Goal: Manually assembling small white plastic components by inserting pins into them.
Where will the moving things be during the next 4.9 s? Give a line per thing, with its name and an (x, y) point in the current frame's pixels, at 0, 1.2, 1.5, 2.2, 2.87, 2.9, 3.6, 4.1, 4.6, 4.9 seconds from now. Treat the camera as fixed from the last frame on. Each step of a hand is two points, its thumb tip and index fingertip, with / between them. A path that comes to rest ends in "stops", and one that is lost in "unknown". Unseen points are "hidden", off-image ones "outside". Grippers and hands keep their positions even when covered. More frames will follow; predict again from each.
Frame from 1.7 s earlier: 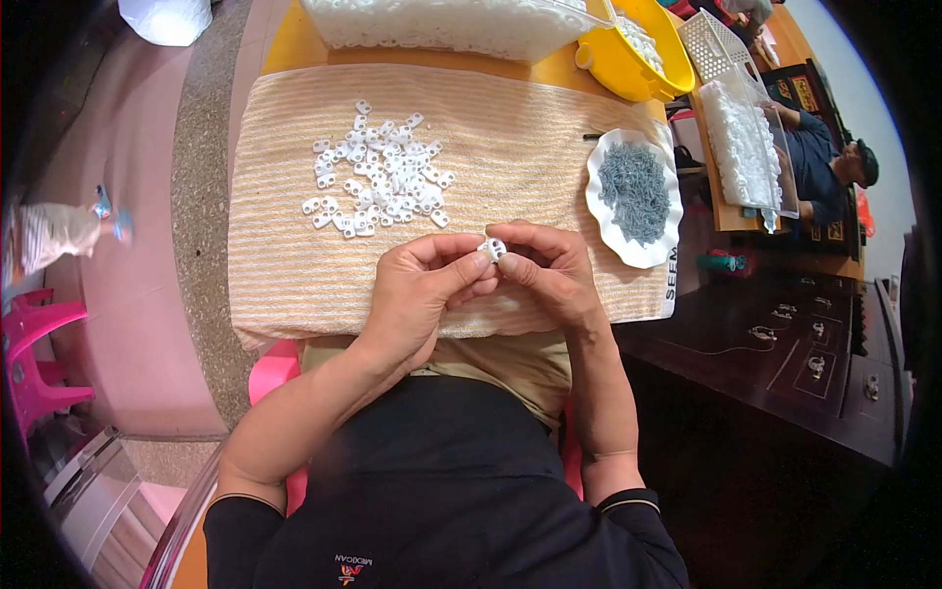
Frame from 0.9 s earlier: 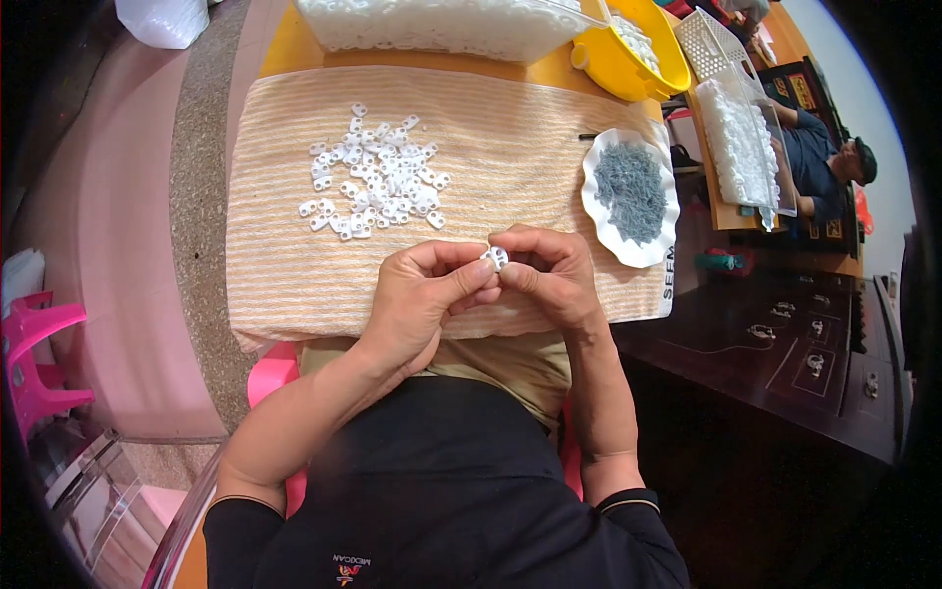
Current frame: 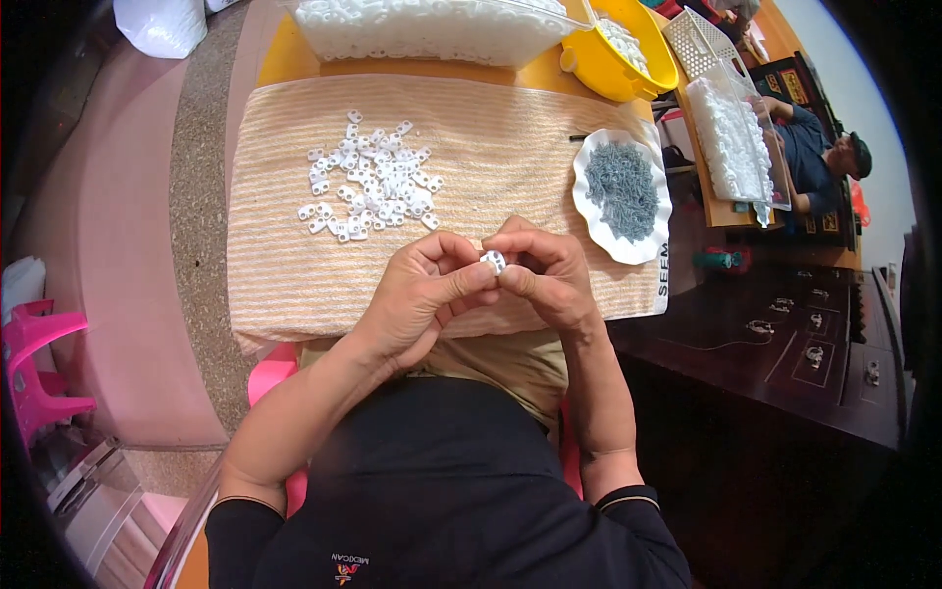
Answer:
white plastic housing with holes: (493, 262) (514, 280) hidden hidden hidden hidden hidden hidden hidden hidden
left hand: (483, 266)/(477, 257) (496, 273)/(496, 280) (495, 271)/(497, 276) (503, 274)/(502, 278) (491, 259)/(490, 261) (487, 256)/(486, 257) (473, 226)/(484, 228) (477, 241)/(486, 250) (469, 247)/(472, 249) (472, 250)/(472, 250)
right hand: (500, 279)/(486, 249) (521, 278)/(517, 270) (663, 105)/(653, 101) (486, 202)/(487, 183) (464, 184)/(465, 179) (467, 185)/(467, 181) (497, 226)/(491, 223) (492, 247)/(493, 240) (549, 249)/(559, 238) (591, 228)/(607, 210)

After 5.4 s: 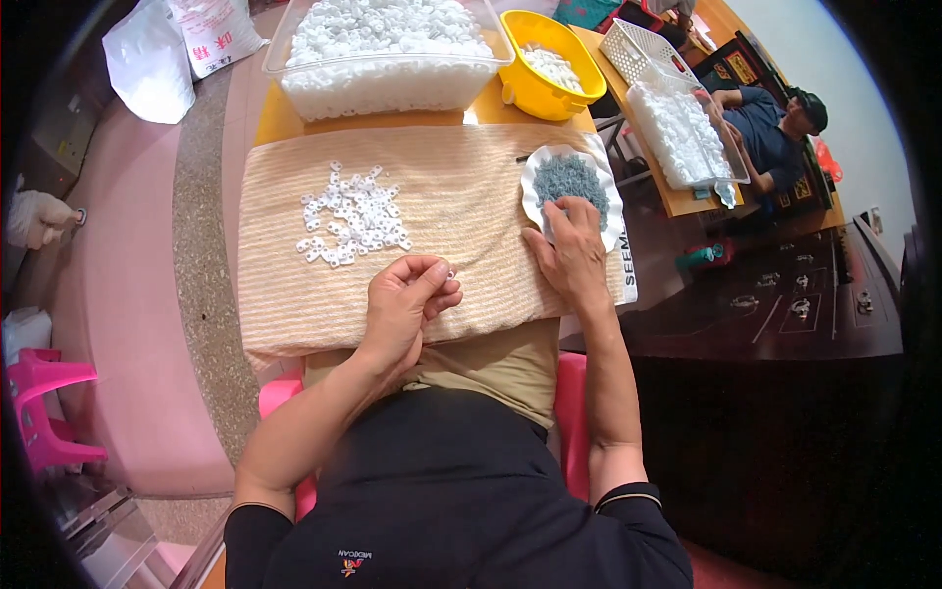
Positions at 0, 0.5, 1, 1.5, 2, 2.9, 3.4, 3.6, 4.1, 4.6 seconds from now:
left hand: (442, 267)/(442, 266) (441, 269)/(444, 269) (442, 268)/(444, 268) (446, 271)/(446, 270) (453, 274)/(455, 271) (465, 284)/(476, 285) stops
right hand: (535, 232)/(550, 206) (533, 230)/(544, 210) (540, 226)/(545, 220) (546, 224)/(553, 224) (560, 221)/(563, 217) (480, 284)/(472, 275) (477, 283)/(472, 275) (475, 280)/(473, 279) (478, 282)/(476, 283) (480, 284)/(480, 283)

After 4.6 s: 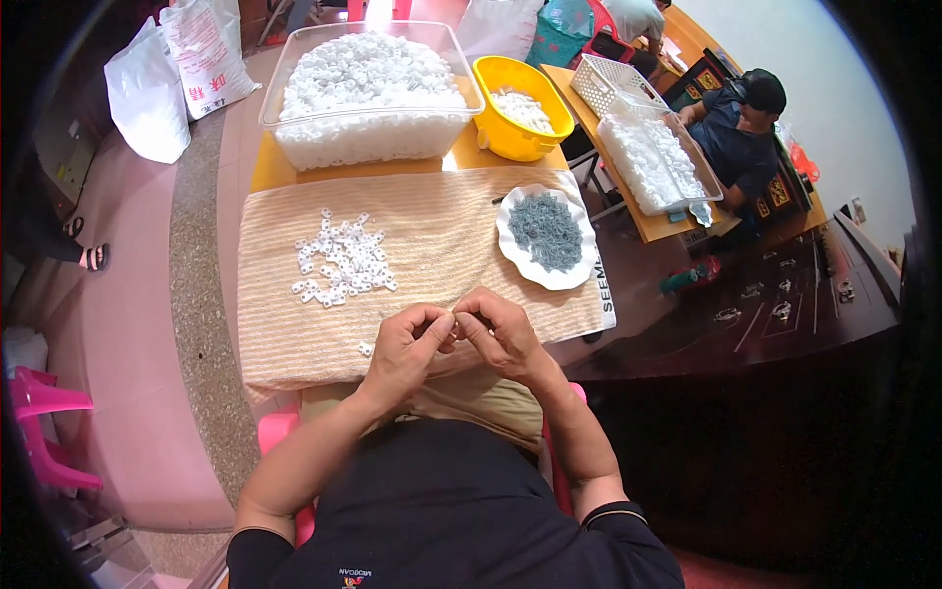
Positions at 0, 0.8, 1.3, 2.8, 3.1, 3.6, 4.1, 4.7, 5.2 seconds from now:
right hand: (462, 319)/(461, 318) (470, 313)/(470, 314) (496, 288)/(493, 277) (459, 322)/(455, 321) (458, 323)/(456, 319) (457, 321)/(453, 320) (461, 319)/(457, 320) (462, 320)/(457, 318) (472, 306)/(466, 305)

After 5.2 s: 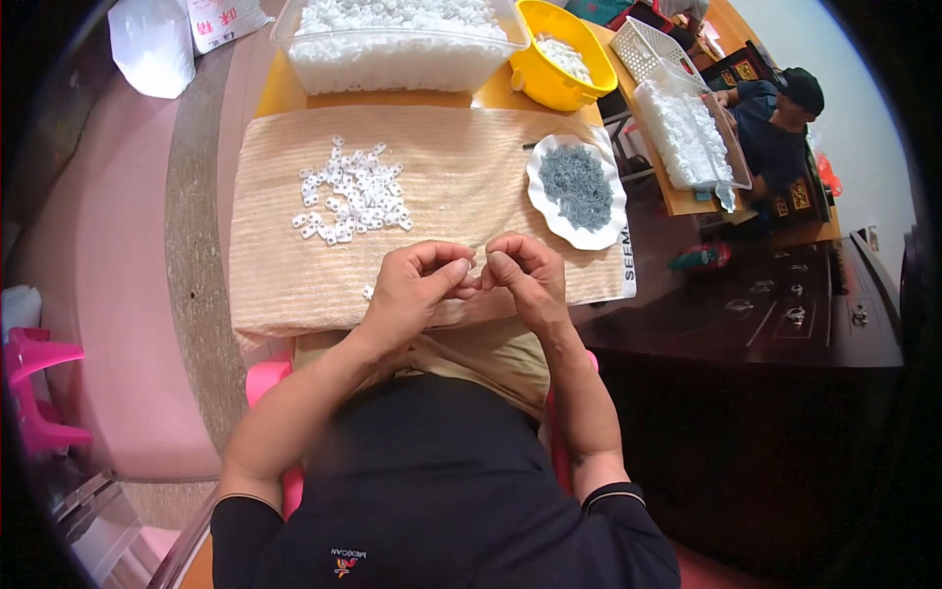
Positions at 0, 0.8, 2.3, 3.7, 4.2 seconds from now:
small white plastic insert: (473, 271) (466, 266) (468, 272) (465, 251) (465, 248)
left hand: (464, 263)/(471, 259) (460, 265)/(462, 259) (465, 275)/(468, 265) (457, 256)/(459, 243) (459, 254)/(461, 239)
right hand: (494, 256)/(487, 255) (478, 268)/(476, 269) (474, 273)/(469, 276) (442, 198)/(439, 189) (414, 175)/(411, 170)

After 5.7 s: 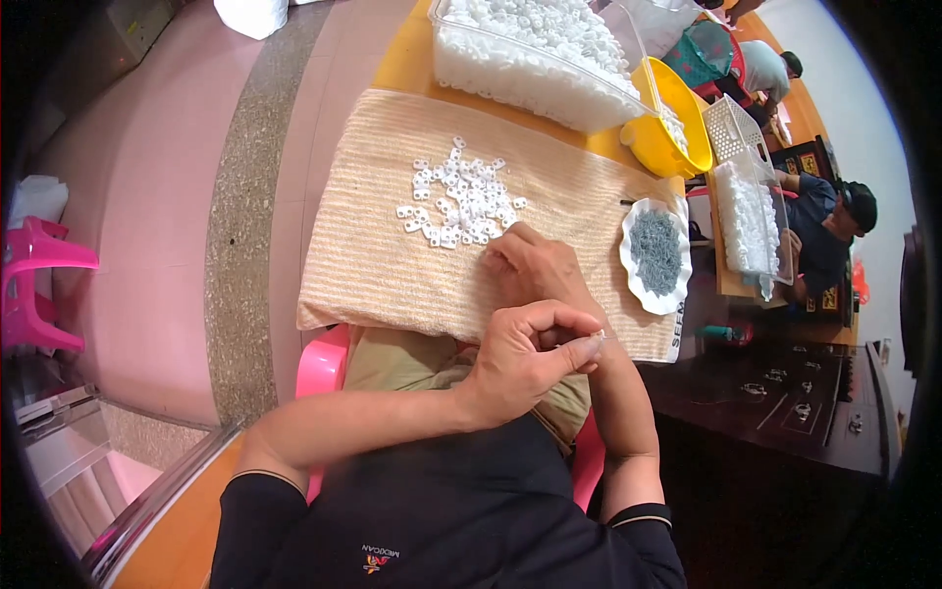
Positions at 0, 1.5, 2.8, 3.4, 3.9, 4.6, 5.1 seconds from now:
small white plastic insert: (599, 337) (569, 285) (560, 284) (554, 282) (550, 275) stops
handful of white plastic housings: hidden hidden (553, 190) (557, 209) (569, 211) stops
left hand: (595, 344)/(600, 331) (565, 293)/(565, 284) (554, 288)/(554, 280) (549, 284)/(549, 275) (544, 276)/(544, 269) stops
right hand: (501, 262)/(505, 259) (556, 56)/(568, 50) (550, 202)/(558, 184) (562, 224)/(567, 199) (581, 220)/(581, 208) (568, 259)/(574, 251) (568, 264)/(569, 255)

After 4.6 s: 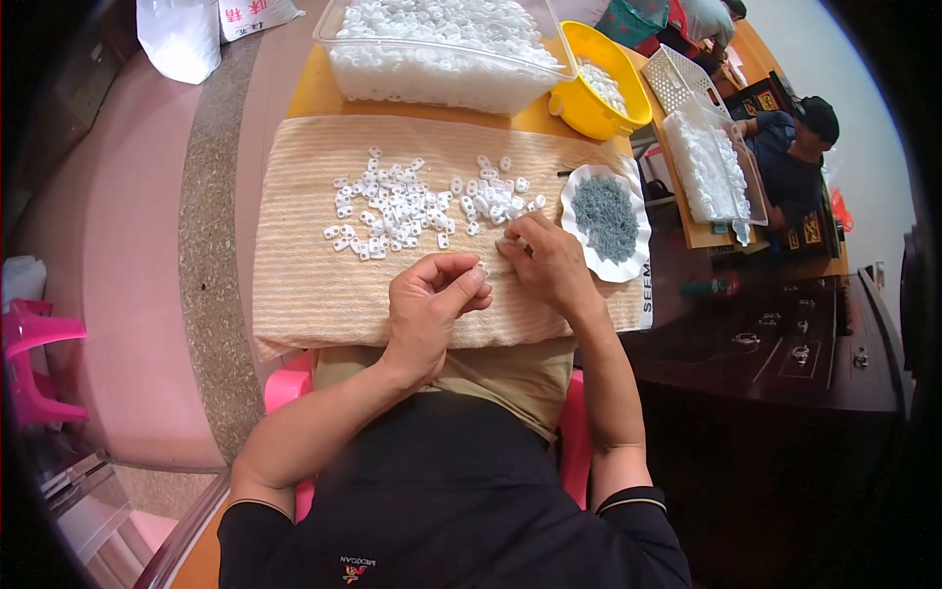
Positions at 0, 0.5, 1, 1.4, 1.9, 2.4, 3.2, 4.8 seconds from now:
white plastic housing with holes: hidden (505, 238) (507, 246) (498, 256) (485, 268) (492, 264) (501, 257) (499, 264)
right hand: (509, 245)/(515, 235) (510, 250)/(509, 240) (515, 255)/(506, 238) (501, 271)/(495, 250) (496, 273)/(490, 267) (494, 276)/(491, 276) (504, 266)/(496, 243) (510, 272)/(505, 258)

